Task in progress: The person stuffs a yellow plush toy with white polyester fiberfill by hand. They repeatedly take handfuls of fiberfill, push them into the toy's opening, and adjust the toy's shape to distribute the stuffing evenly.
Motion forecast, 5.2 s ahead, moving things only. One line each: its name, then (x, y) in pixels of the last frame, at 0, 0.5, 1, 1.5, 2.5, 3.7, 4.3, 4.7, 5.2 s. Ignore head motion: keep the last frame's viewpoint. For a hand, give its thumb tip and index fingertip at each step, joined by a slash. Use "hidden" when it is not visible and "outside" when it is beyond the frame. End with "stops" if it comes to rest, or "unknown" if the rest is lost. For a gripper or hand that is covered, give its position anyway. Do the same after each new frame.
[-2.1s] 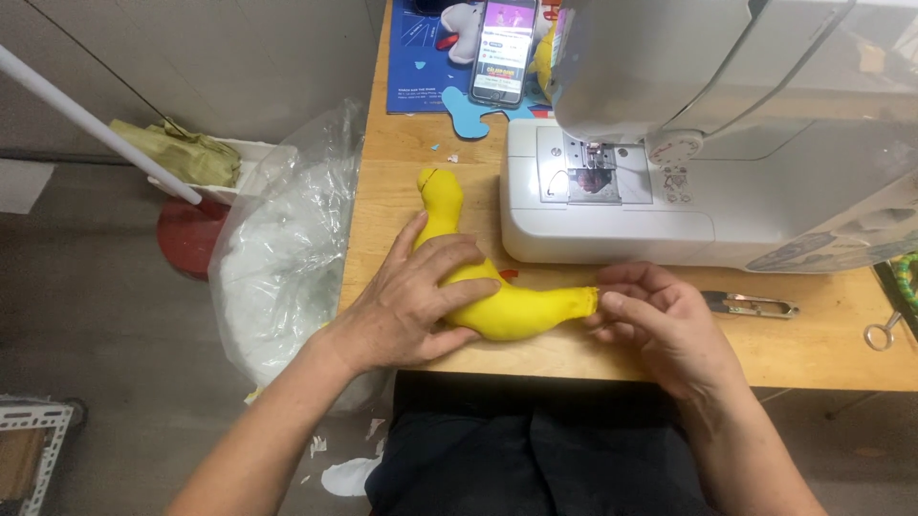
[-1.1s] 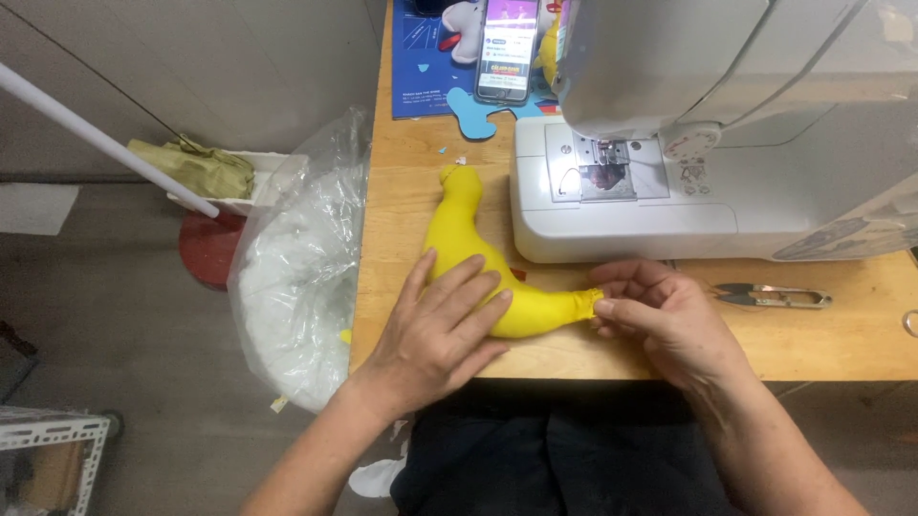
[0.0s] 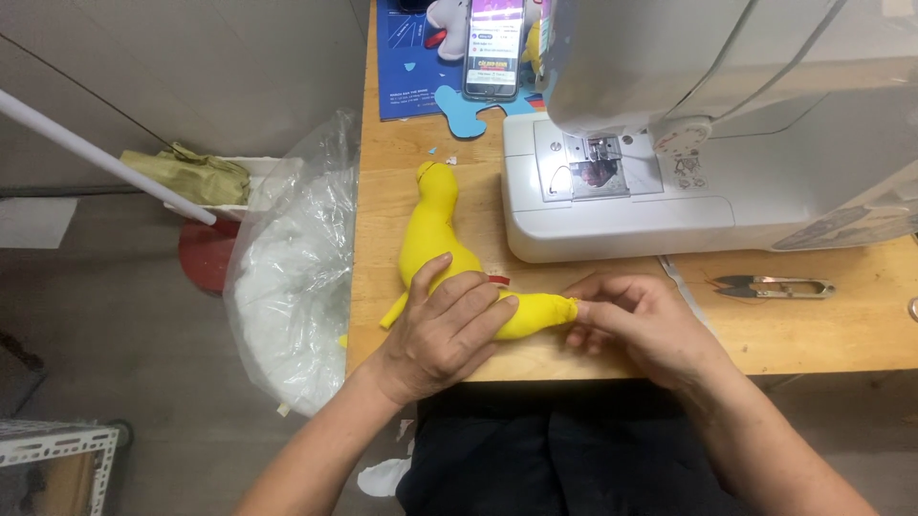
yellow plush toy: (440, 269) (452, 277) (448, 274) (449, 274) (464, 226) (454, 228) (447, 227) (451, 218) (447, 227)
handful of white fiberfill: hidden hidden hidden hidden (534, 331) (519, 326) (504, 332) (506, 337) (474, 339)
left hand: (505, 330)/(515, 306) (323, 303)/(329, 296) (337, 284)/(345, 290) (362, 310)/(364, 308) (546, 354)/(530, 341) (523, 326)/(501, 306) (491, 317)/(497, 315) (492, 341)/(510, 309) (474, 328)/(476, 305)
right hand: (576, 308)/(561, 302) (562, 305)/(555, 303) (562, 306)/(557, 300) (565, 307)/(558, 300) (534, 326)/(532, 306) (523, 326)/(526, 330) (509, 324)/(517, 327) (518, 311)/(520, 311) (497, 332)/(499, 332)

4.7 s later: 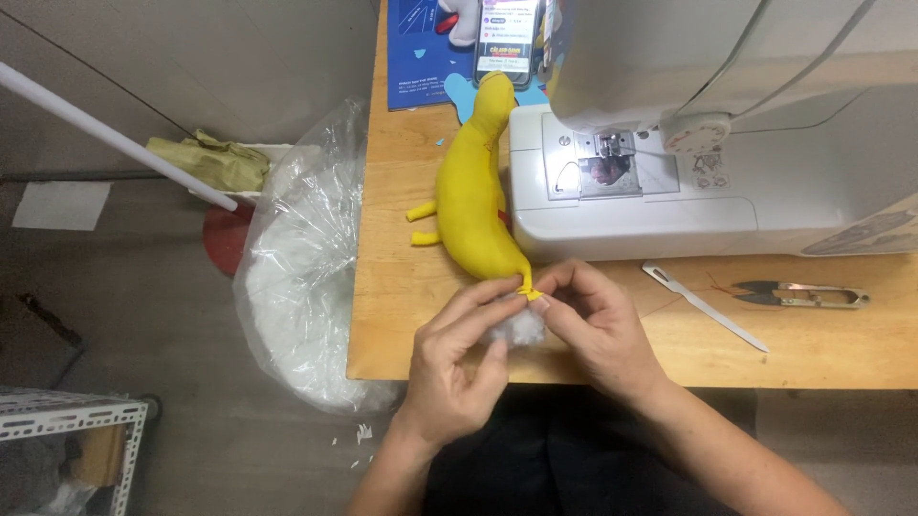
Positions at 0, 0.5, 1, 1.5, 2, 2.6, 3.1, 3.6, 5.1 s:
handful of white fiberfill: (521, 328) (488, 329) (496, 325) (499, 315) (514, 310) (508, 343) (522, 362) (511, 357) (516, 309)
left hand: (507, 332)/(526, 299) (489, 318)/(492, 295) (500, 344)/(491, 280) (495, 319)/(488, 304) (487, 305)/(516, 306) (484, 327)/(501, 316) (504, 332)/(514, 320) (498, 326)/(486, 318) (481, 322)/(504, 309)
right hand: (535, 302)/(537, 302) (513, 323)/(515, 322) (515, 313)/(523, 308) (518, 318)/(521, 315) (528, 305)/(526, 308) (525, 314)/(524, 317) (534, 310)/(527, 312) (529, 319)/(522, 318) (523, 316)/(522, 316)

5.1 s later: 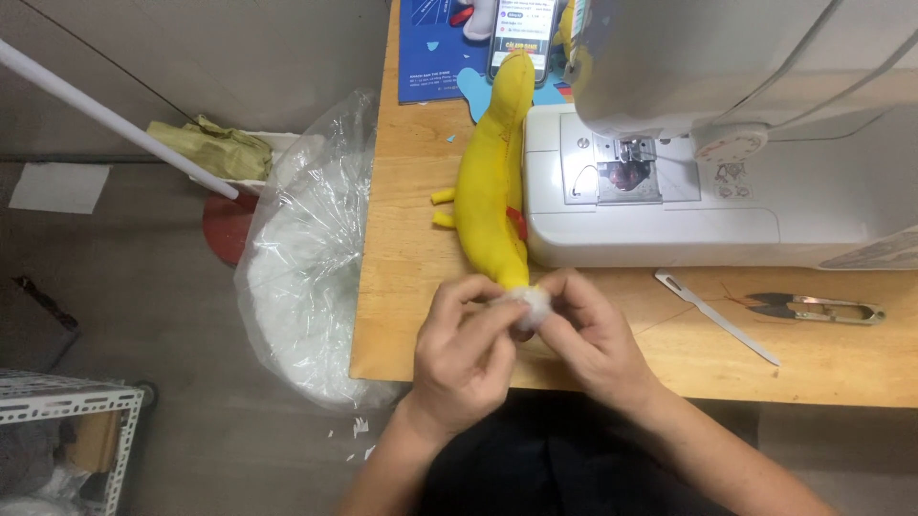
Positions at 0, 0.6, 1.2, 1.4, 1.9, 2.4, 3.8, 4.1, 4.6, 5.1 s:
yellow plush toy: (488, 189) (487, 190) (470, 218) (469, 202) (453, 234) (447, 233) (447, 224) stops
left hand: (492, 319)/(517, 306) (497, 314)/(501, 313) (507, 324)/(522, 298) (490, 306)/(487, 323) (522, 348)/(517, 271) (520, 312)/(511, 273) (499, 293)/(521, 271) (499, 300)/(519, 277) (493, 300)/(516, 274) (496, 296)/(521, 281)
right hand: (534, 314)/(533, 314) (529, 316)/(534, 323) (539, 318)/(543, 324) (522, 325)/(531, 332) (550, 303)/(561, 311) (573, 305)/(545, 297) (531, 302)/(531, 292) (542, 300)/(529, 296) (532, 329)/(536, 278) (540, 305)/(546, 297)

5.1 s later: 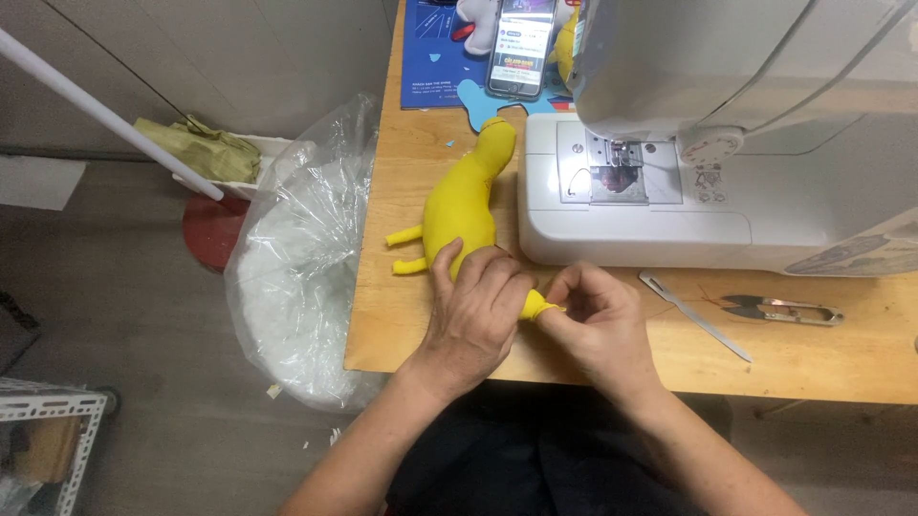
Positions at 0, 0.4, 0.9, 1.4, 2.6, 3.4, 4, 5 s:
yellow plush toy: (459, 226) (461, 226) (458, 226) (455, 227) (461, 228) (446, 236) (441, 237) (448, 241)
left hand: (502, 299)/(527, 284) (523, 300)/(530, 282) (514, 297)/(529, 278) (503, 297)/(529, 271) (504, 327)/(517, 263) (524, 314)/(520, 274) (519, 316)/(514, 278) (523, 325)/(516, 290)
right hand: (544, 309)/(550, 300) (531, 311)/(539, 308) (544, 315)/(549, 282) (537, 311)/(537, 283) (560, 299)/(555, 286) (548, 288)/(567, 290) (583, 290)/(585, 277) (549, 304)/(557, 289)

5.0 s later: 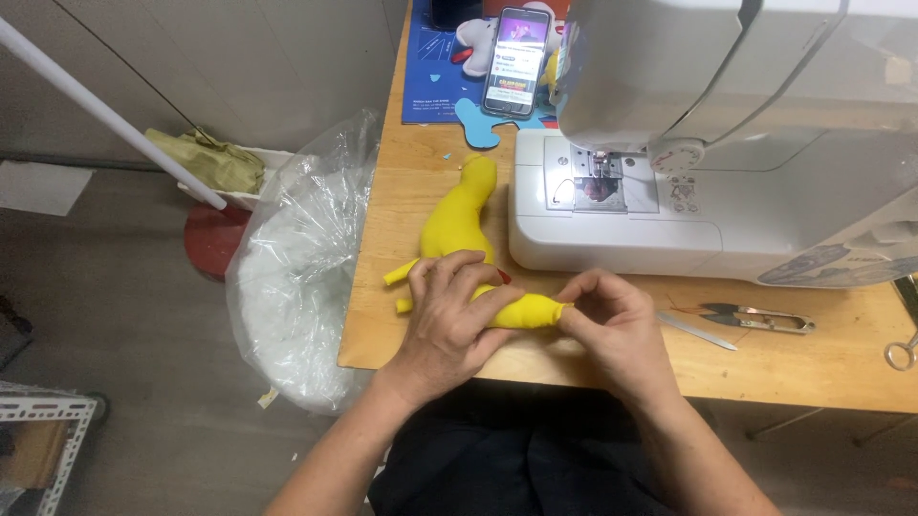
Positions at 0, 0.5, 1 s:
yellow plush toy: (456, 248) (459, 249) (480, 259)
left hand: (525, 329)/(520, 294) (525, 334)/(514, 282) (503, 262)/(460, 201)
right hand: (551, 310)/(558, 295) (559, 310)/(550, 305) (626, 294)/(601, 284)

